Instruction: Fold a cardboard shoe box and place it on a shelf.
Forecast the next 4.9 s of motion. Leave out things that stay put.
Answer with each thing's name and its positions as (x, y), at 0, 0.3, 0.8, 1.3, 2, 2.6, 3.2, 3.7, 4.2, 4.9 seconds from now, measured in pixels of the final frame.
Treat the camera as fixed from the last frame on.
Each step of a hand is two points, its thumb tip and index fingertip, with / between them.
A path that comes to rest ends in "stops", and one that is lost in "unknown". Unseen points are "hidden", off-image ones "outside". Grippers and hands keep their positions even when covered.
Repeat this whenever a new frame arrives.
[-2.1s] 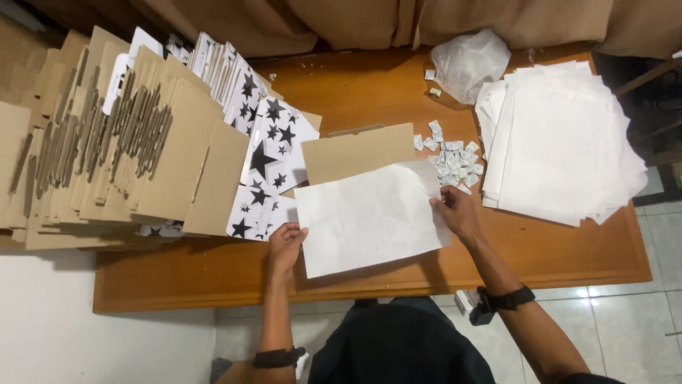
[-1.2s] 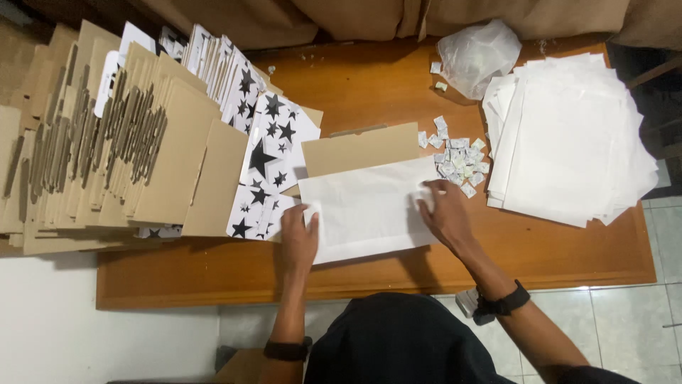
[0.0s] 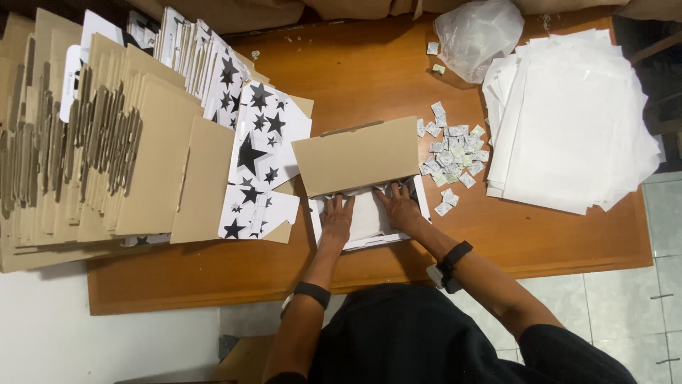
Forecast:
white tissue paper sheet: (367, 215) (365, 217) (366, 217) (386, 209) (366, 216) stops
small silica gel packet: hidden hidden hidden hidden hidden (456, 192) (462, 198) (440, 204) (368, 228) hidden
left hand: (340, 225)/(351, 197) (338, 229)/(351, 197) (340, 234)/(352, 196) (385, 214)/(374, 192) (470, 239)/(461, 218) (449, 212)/(440, 187) (466, 202)/(457, 193) (432, 206)/(427, 207) (365, 227)/(359, 225) (346, 223)/(337, 208)
right hand: (393, 217)/(377, 188) (390, 219)/(377, 193) (393, 221)/(378, 195) (425, 209)/(425, 180) (498, 232)/(503, 206) (468, 201)/(468, 184) (472, 197)/(470, 191) (446, 207)/(444, 199) (376, 230)/(375, 223) (372, 228)/(372, 211)

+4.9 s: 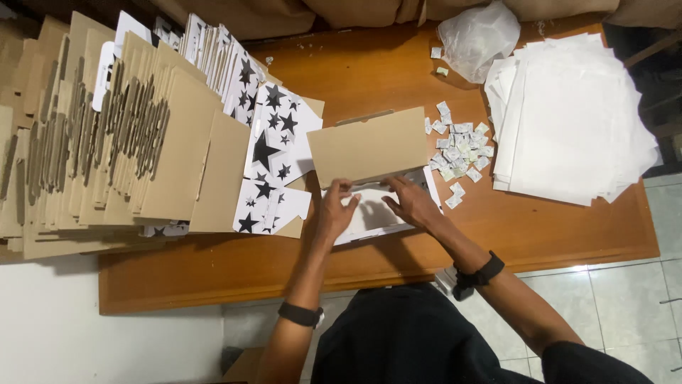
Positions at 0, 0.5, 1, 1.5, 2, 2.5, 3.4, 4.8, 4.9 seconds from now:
star-patterned cardboard shoe box: (373, 176) (377, 183) (374, 188) (371, 196) stops
left hand: (358, 197)/(350, 184) (346, 140)/(341, 114) (352, 158)/(345, 145) (358, 226)/(355, 212) (355, 229)/(358, 216) (358, 230)/(359, 218) stops
right hand: (383, 199)/(382, 183) (394, 136)/(393, 107) (382, 153)/(387, 134) (396, 214)/(395, 202) (397, 223)/(384, 214) (397, 225)/(385, 216) (398, 237)/(388, 222) (388, 237)/(386, 225) (389, 236)/(384, 225)

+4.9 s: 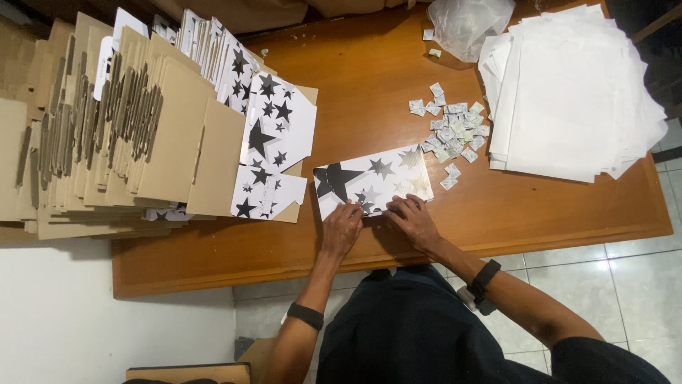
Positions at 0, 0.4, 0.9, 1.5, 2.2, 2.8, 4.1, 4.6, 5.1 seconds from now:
star-patterned cardboard shoe box: (372, 182) (372, 186) (373, 187) (376, 186) (373, 189) (372, 183) (359, 211) outside outside
left hand: (357, 219)/(361, 210) (359, 226)/(361, 214) (357, 216)/(359, 213) (345, 228)/(349, 217) (375, 221)/(375, 214) (406, 238)/(397, 226) (403, 257)/(366, 257) outside outside
right hand: (391, 224)/(385, 212) (394, 226)/(382, 214) (385, 225)/(382, 213) (388, 225)/(380, 211) (400, 224)/(381, 213) (426, 164)/(433, 141) (417, 213)/(399, 179) outside outside

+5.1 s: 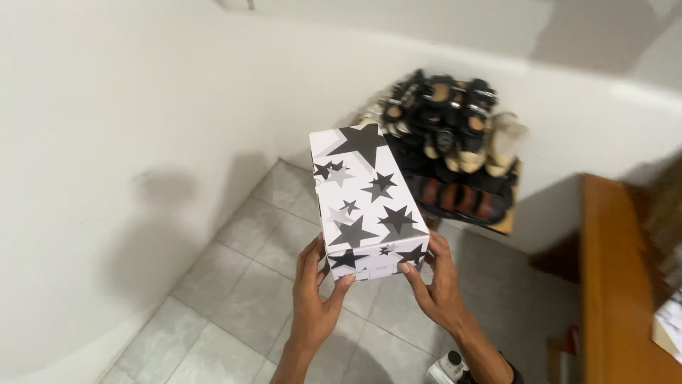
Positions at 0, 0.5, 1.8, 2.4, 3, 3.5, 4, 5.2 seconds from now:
star-patterned cardboard shoe box: (368, 201) (254, 129) outside outside outside outside outside outside
left hand: (353, 274)/(324, 235) (246, 201)/(218, 172) outside outside outside outside outside (169, 61)/(196, 51)
right hand: (403, 266)/(421, 232) (298, 190)/(307, 159) outside outside outside outside outside (180, 76)/(208, 58)

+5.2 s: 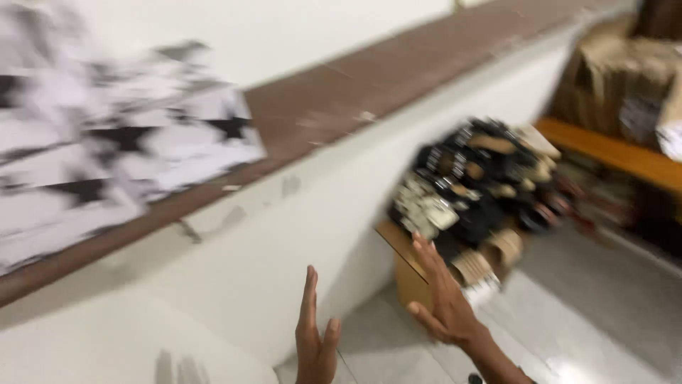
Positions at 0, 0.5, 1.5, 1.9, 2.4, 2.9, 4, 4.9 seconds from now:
star-patterned cardboard shoe box: (672, 123) (672, 123) (672, 123) (672, 123) (672, 123) (672, 123) (677, 119) outside
left hand: (334, 313)/(310, 272) (508, 303)/(487, 256) outside outside outside outside outside outside
right hand: (409, 299)/(421, 241) (627, 356)/(664, 318) outside outside outside outside outside outside

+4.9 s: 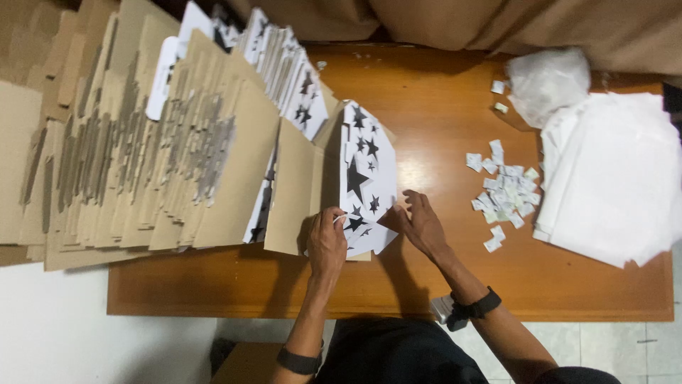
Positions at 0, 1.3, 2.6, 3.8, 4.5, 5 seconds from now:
star-patterned cardboard shoe box: (341, 181) (400, 205) (380, 244) (395, 261) (410, 256) (380, 258)
left hand: (341, 220)/(339, 213) (359, 293)/(356, 287) (356, 259)/(357, 237) (355, 293)/(344, 255) (387, 266)/(381, 231) (381, 261)/(378, 229)
right hand: (396, 211)/(405, 192) (464, 251)/(473, 231) (412, 280)/(431, 253) (474, 299)/(488, 266) (444, 292)/(460, 262) (413, 284)/(436, 249)

